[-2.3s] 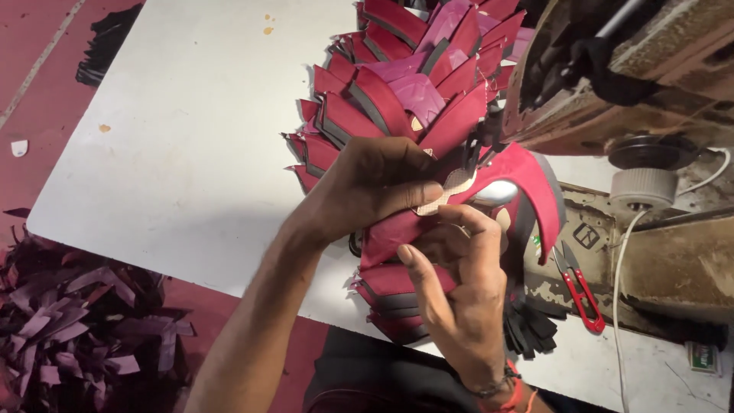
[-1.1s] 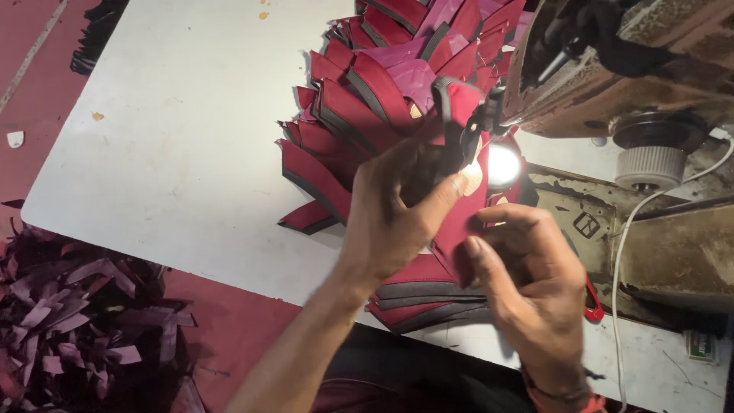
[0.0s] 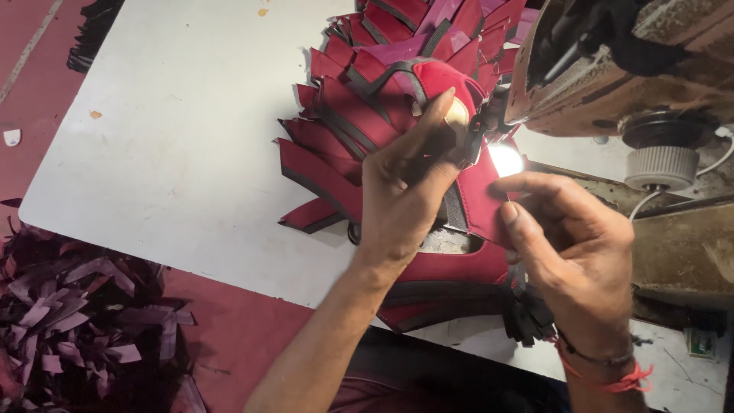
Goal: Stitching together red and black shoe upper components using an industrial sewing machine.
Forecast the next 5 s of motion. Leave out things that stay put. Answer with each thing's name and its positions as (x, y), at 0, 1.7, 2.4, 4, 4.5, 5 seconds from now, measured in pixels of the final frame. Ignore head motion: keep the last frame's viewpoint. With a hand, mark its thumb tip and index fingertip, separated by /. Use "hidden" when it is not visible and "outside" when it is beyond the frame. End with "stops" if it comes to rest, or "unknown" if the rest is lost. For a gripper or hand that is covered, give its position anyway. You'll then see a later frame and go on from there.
red and black shoe upper: (464, 155) (536, 155) (528, 171) (587, 152) (484, 125) (426, 120)
left hand: (462, 159)/(453, 98) (500, 76)/(510, 90) (471, 180)/(486, 147) (500, 182)/(513, 134) (459, 115)/(489, 95) (492, 263)/(492, 238)

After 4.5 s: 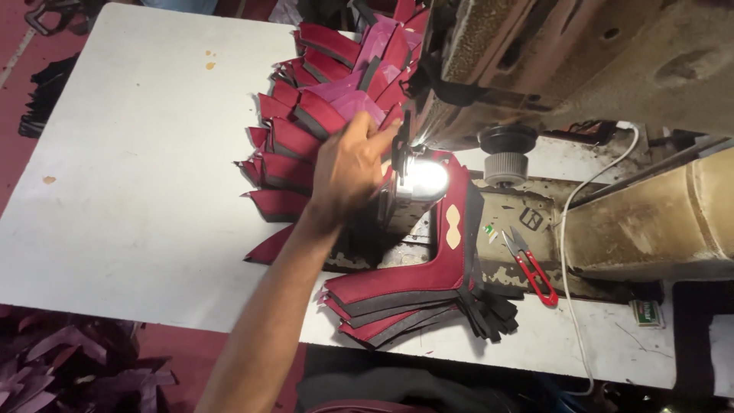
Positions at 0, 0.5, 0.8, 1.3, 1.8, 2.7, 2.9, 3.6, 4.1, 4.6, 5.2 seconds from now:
red and black shoe upper: (384, 155) (304, 165) (304, 165) (304, 165) (304, 165) (304, 165) (304, 165) hidden hidden hidden hidden
red and black shoe upper: (442, 264) (442, 264) (446, 275) (443, 324) (372, 267) (365, 226) (359, 222) (353, 209) (385, 214) (365, 199) (373, 206)
left hand: (376, 145)/(399, 124) (417, 277)/(414, 254) (425, 310)/(430, 271) (438, 395)/(417, 345) (359, 258)/(339, 218) (364, 198)/(373, 172) (362, 197)/(370, 168) (336, 223)/(346, 181) (383, 222)/(363, 185) (355, 203)/(377, 147) (367, 205)/(359, 142)

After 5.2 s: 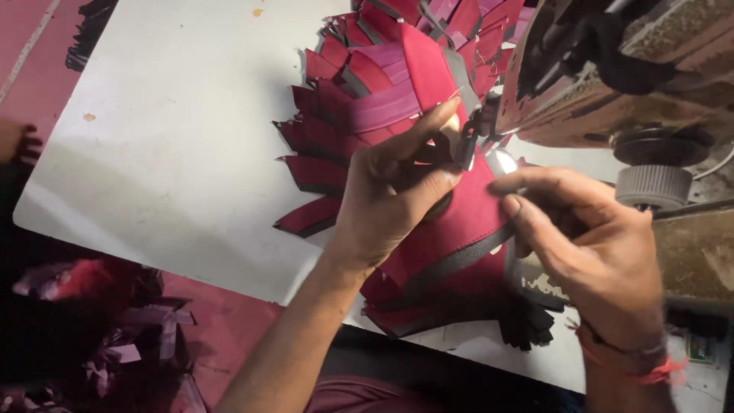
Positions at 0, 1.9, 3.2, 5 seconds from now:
red and black shoe upper: (459, 184) (478, 170) (457, 192) (458, 158)
left hand: (453, 182)/(457, 109) (445, 180)/(457, 158) (453, 191)/(451, 178) (450, 156)/(438, 95)

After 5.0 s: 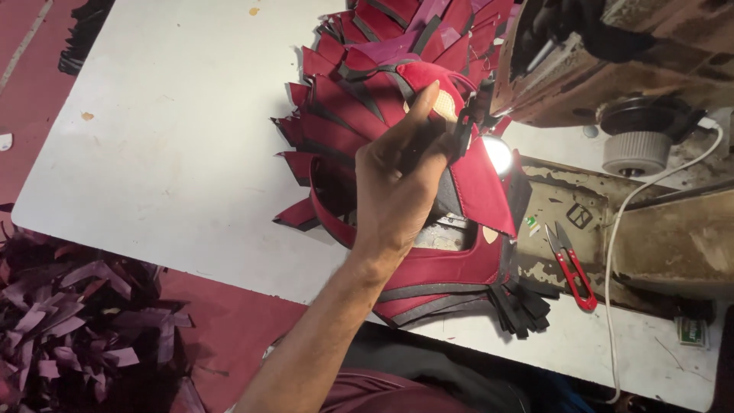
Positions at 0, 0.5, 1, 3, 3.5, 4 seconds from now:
red and black shoe upper: (461, 149) (469, 150) (519, 154) (488, 171) (450, 118) (399, 130)
red and black shoe upper: (464, 264) (464, 264) (464, 264) (464, 264) (464, 264) (493, 260)
left hand: (454, 147)/(441, 87) (461, 147)/(458, 93) (508, 10)/(518, 10) (448, 183)/(480, 126) (427, 111)/(454, 91) (462, 290)/(478, 254)

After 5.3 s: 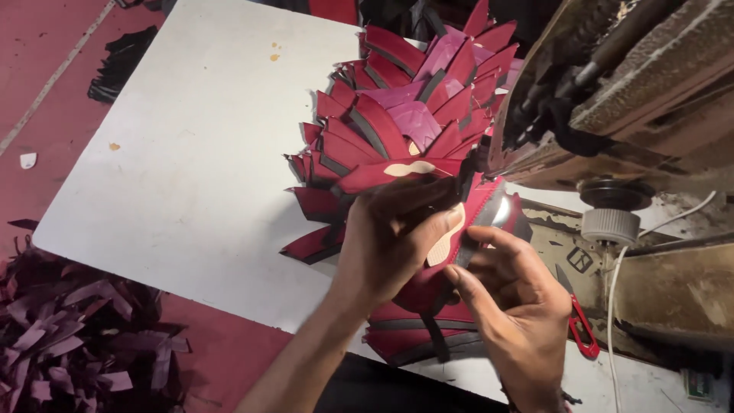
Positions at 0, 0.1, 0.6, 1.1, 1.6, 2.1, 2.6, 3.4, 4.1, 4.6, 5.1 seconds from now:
red and black shoe upper: (445, 243) (444, 237) (435, 227) (433, 216) (428, 211) (450, 224) (452, 217) (428, 219) (447, 217) (457, 221) (464, 213)
left hand: (450, 218)/(461, 199) (456, 216)/(460, 194) (435, 212)/(457, 173) (443, 206)/(465, 181) (410, 217)/(434, 178) (448, 230)/(434, 197) (444, 218)/(451, 181) (440, 198)/(453, 137) (437, 200)/(433, 136) (450, 155)/(471, 162) (410, 217)/(417, 212)
right hand: (451, 279)/(470, 233) (451, 267)/(472, 227) (438, 253)/(461, 220) (428, 246)/(454, 215) (411, 241)/(441, 212) (460, 280)/(464, 238) (446, 271)/(450, 244) (449, 248)/(453, 215) (484, 227)/(476, 205) (504, 281)/(509, 245) (417, 284)/(450, 224)

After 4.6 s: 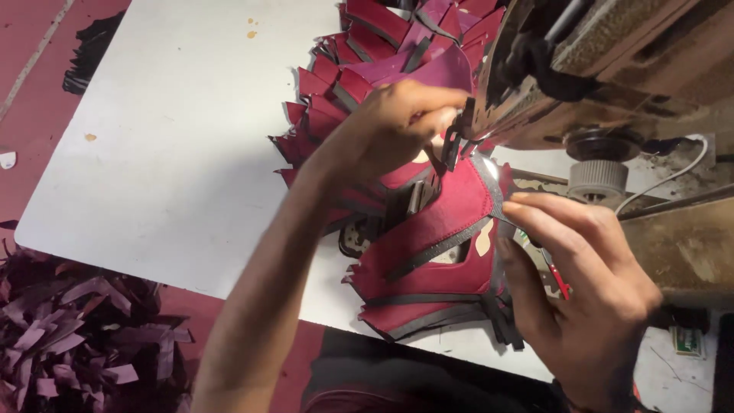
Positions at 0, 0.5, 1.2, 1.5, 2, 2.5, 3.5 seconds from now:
red and black shoe upper: (453, 189) (460, 181) (435, 177) (440, 193) (443, 187) (439, 181) (438, 160)
left hand: (442, 122)/(464, 129) (405, 190)/(411, 184) (403, 189)/(407, 170) (431, 201)/(422, 172) (429, 182)/(436, 161) (435, 173)/(464, 116) (435, 159)/(427, 100)
right hand: (504, 246)/(508, 209) (415, 257)/(446, 194) (383, 253)/(399, 211) (441, 261)/(444, 225) (428, 252)/(429, 228) (408, 226)/(410, 209) (473, 208)/(464, 188)

